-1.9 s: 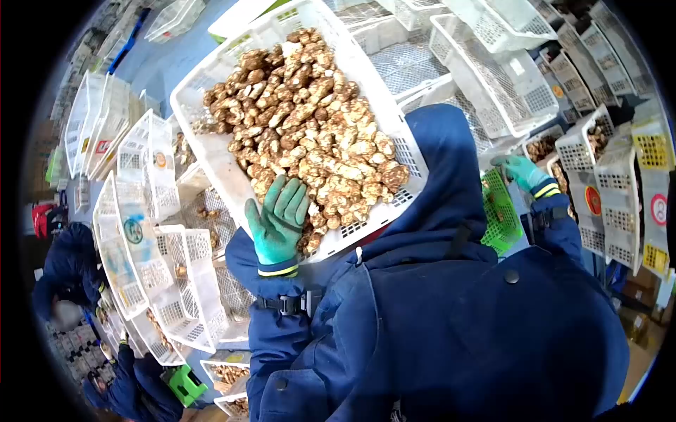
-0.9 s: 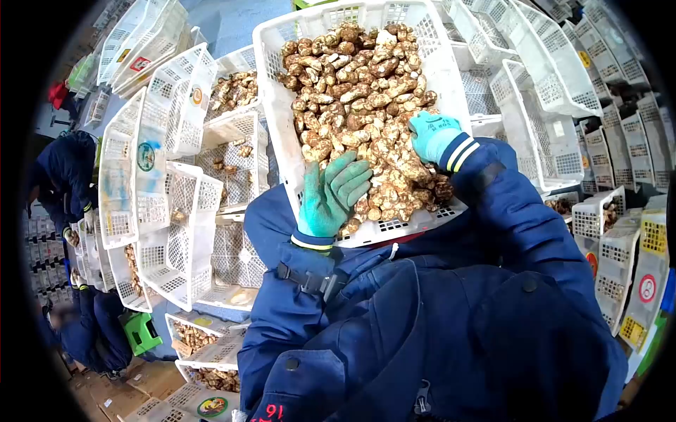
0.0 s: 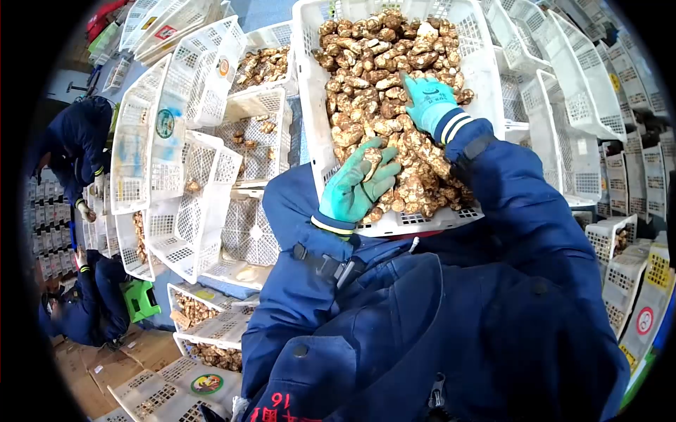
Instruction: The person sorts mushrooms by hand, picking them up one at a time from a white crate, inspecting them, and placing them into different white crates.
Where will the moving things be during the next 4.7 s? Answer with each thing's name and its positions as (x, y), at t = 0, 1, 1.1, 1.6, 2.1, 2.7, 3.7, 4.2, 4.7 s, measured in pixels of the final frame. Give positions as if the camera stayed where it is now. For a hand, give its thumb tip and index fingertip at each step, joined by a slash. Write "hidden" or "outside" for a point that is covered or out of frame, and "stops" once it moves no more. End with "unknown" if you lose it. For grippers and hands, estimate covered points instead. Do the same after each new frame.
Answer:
small bunch of brown mushrooms: (371, 161) (374, 171) (377, 173) (382, 182) (372, 164) (376, 165) (372, 201) (375, 193) (376, 205)
left hand: (365, 166)/(379, 142) (366, 169)/(380, 153) (370, 172)/(383, 158) (371, 170)/(395, 172) (368, 178)/(375, 148) (367, 174)/(379, 154) (381, 179)/(395, 168) (363, 155)/(390, 156) (375, 174)/(400, 180)
right hand: (409, 105)/(405, 74) (424, 153)/(427, 136) (419, 148)/(423, 133) (429, 145)/(425, 130) (438, 128)/(432, 123) (411, 187)/(405, 153) (443, 145)/(428, 127) (442, 140)/(428, 126) (385, 118)/(369, 102)

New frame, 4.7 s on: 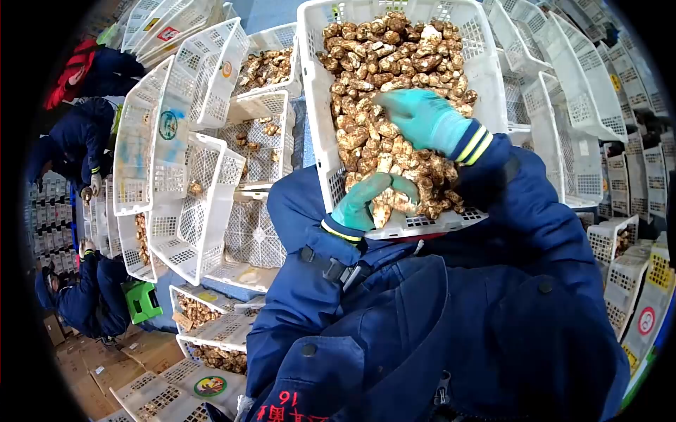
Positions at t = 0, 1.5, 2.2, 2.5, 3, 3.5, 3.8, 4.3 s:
small bunch of brown mushrooms: (381, 208) (383, 214) (386, 220) (385, 211) (369, 199) stops
plump tan mushroom: hidden (403, 168) (398, 156) (525, 104) hidden hidden hidden hidden
left hand: (381, 177)/(405, 183) (386, 186)/(393, 180) (388, 185)/(400, 196) (388, 180)/(397, 181) (350, 159)/(383, 166) (359, 172)/(376, 183) (364, 172)/(383, 183) (375, 183)/(388, 180)
right hand: (391, 121)/(375, 105) (411, 178)/(384, 146) (414, 138)/(390, 133) (528, 106)/(519, 93) (487, 133)/(476, 115) (440, 57)/(435, 42) (435, 44)/(430, 20) (423, 30)/(431, 30)

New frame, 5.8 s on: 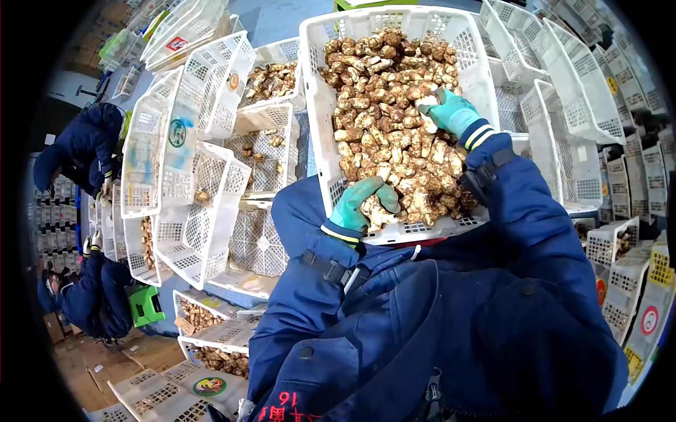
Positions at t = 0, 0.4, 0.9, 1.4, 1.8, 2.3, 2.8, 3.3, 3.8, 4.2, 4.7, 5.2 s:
small bunch of brown mushrooms: (376, 212) (372, 209) (345, 204) (235, 229) (218, 136) hidden hidden hidden hidden hidden hidden hidden
large mushroom with broken white stem: (429, 111) (422, 110) (360, 182) (231, 211) (212, 118) hidden hidden hidden hidden hidden hidden hidden
left hand: (372, 181)/(390, 198) (367, 176)/(392, 173) (310, 170)/(343, 150) (204, 224)/(220, 197) (184, 144)/(209, 127) (227, 199)/(247, 188) (149, 217)/(168, 202) (361, 105)/(390, 111) (378, 164)/(403, 170) (370, 155)/(391, 149) (374, 159)/(390, 153) (354, 148)/(377, 153)
right hand: (419, 108)/(437, 92) (414, 104)/(427, 84) (375, 168)/(370, 139) (421, 174)/(416, 159) (422, 170)/(416, 155) (425, 175)/(419, 163) (471, 209)/(470, 209) (486, 119)/(481, 99) (453, 136)/(450, 120) (437, 121)/(441, 119) (414, 90)/(418, 78) (380, 62)/(396, 55)

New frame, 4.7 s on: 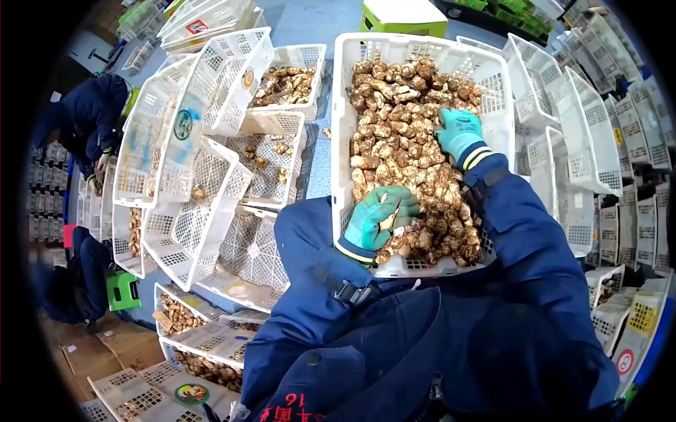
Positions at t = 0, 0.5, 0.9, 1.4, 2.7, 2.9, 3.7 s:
handful of pale mushrooms: (388, 218) (386, 211) (382, 214) (382, 216) (384, 217) (382, 215) (378, 204)
left hand: (393, 197)/(409, 192) (375, 182)/(397, 191) (378, 188)/(394, 188) (379, 188)/(401, 183) (380, 188)/(404, 205) (376, 185)/(401, 196) (356, 174)/(392, 169)
right hand: (436, 127)/(442, 115) (407, 91)/(422, 85) (380, 90)/(379, 73) (458, 166)/(460, 159) (414, 113)/(416, 104) (395, 117)/(407, 108) (389, 117)/(396, 112)

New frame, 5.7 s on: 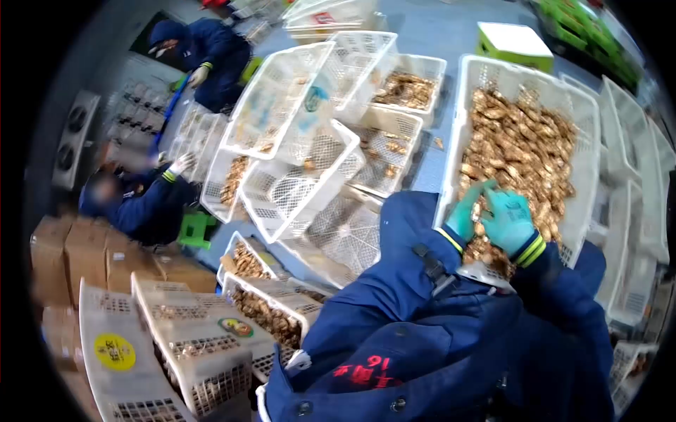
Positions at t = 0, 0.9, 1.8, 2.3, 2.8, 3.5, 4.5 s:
handful of pale mushrooms: (478, 212) (479, 218) (479, 218) (479, 219) (483, 225) (485, 228) (484, 232)
small cream mushroom: hidden (523, 200) (587, 347) hidden hidden hidden hidden
left hand: (487, 197)/(492, 183) (486, 190)/(506, 196) (477, 182)/(498, 186) (475, 183)/(497, 188) (485, 194)/(495, 217) (494, 199)/(506, 195) (494, 212)/(511, 210)
right hand: (483, 214)/(486, 192) (541, 195)/(515, 185) (595, 342)/(589, 338) (629, 274)/(628, 264) (532, 189)/(535, 184) (523, 193)/(526, 187) (511, 168)/(513, 154)

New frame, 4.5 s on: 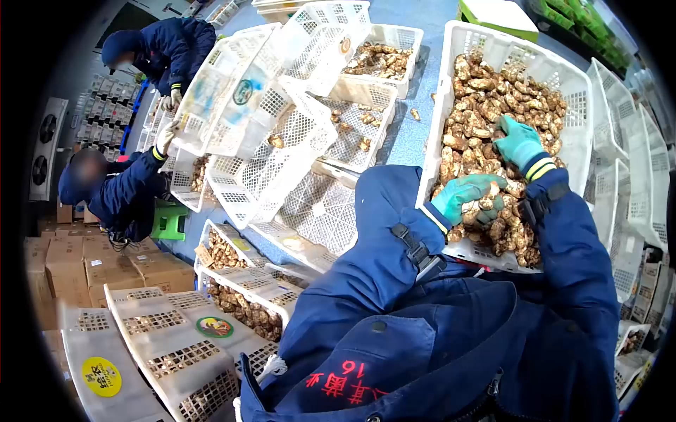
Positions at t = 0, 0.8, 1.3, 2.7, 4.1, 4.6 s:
handful of pale mushrooms: (473, 209) (482, 207) (475, 205) (490, 218) (478, 195) (474, 188)
slender brown and white mushroom: (499, 131) (541, 172) (520, 165) hidden hidden hidden
left hand: (485, 187)/(502, 185) (492, 188)/(507, 184) (484, 179)/(496, 174) (500, 196)/(512, 190) (470, 163)/(487, 158) (463, 156)/(482, 149)
right hand: (499, 141)/(500, 126) (552, 167)/(535, 148) (526, 190)/(516, 175) (604, 248)/(589, 234) (516, 207)/(505, 195) (480, 216)/(481, 188)

